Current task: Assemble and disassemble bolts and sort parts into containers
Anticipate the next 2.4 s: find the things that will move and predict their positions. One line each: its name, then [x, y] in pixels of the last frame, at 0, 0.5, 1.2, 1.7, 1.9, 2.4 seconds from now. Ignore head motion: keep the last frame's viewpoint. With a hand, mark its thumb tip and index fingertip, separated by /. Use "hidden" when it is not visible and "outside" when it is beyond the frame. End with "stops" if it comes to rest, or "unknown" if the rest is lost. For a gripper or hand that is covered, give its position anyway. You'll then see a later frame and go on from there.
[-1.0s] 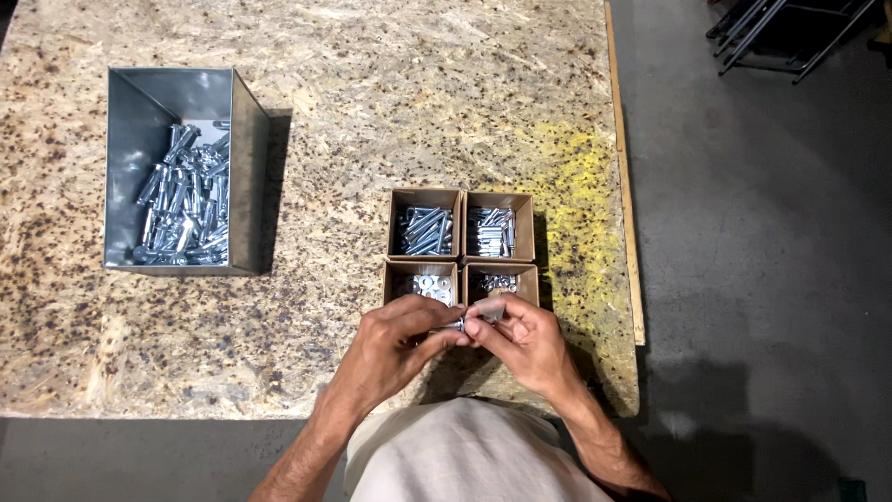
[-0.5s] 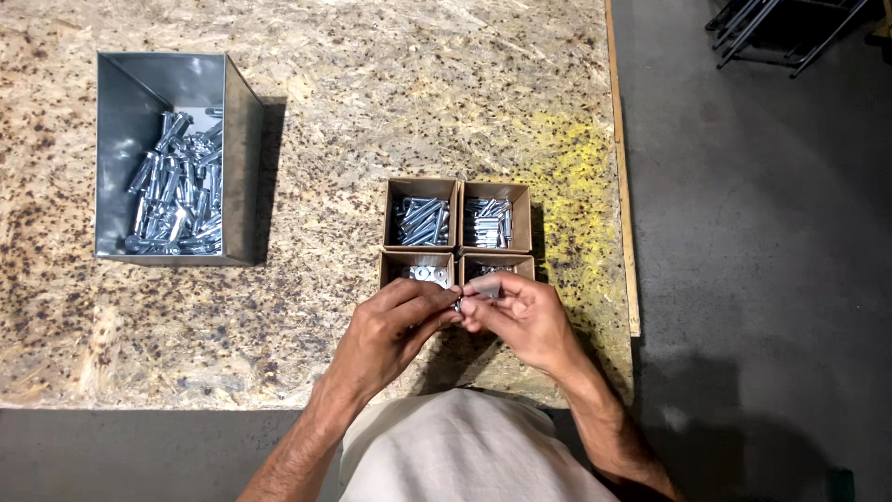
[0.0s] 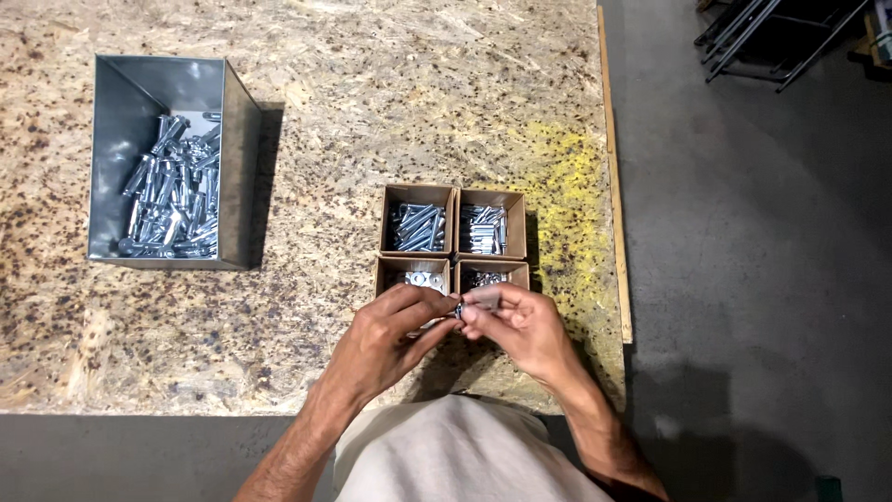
steel bolt with sleeve: [446, 311] [398, 305] [434, 320] [435, 319] [390, 296] [409, 301]
small steel nut: [463, 310] [541, 287] hidden hidden hidden hidden
flat steel washer: [457, 310] [418, 302] [451, 318] [450, 319] [405, 313] [405, 313]
left hand: [456, 323]/[458, 312] [414, 315]/[411, 298] [444, 331]/[446, 317] [442, 339]/[443, 322] [395, 315]/[395, 299] [394, 318]/[410, 307]
right hand: [474, 321]/[468, 305] [546, 304]/[545, 283] [502, 329]/[490, 302] [483, 335]/[477, 309] [486, 324]/[482, 287] [442, 319]/[434, 289]

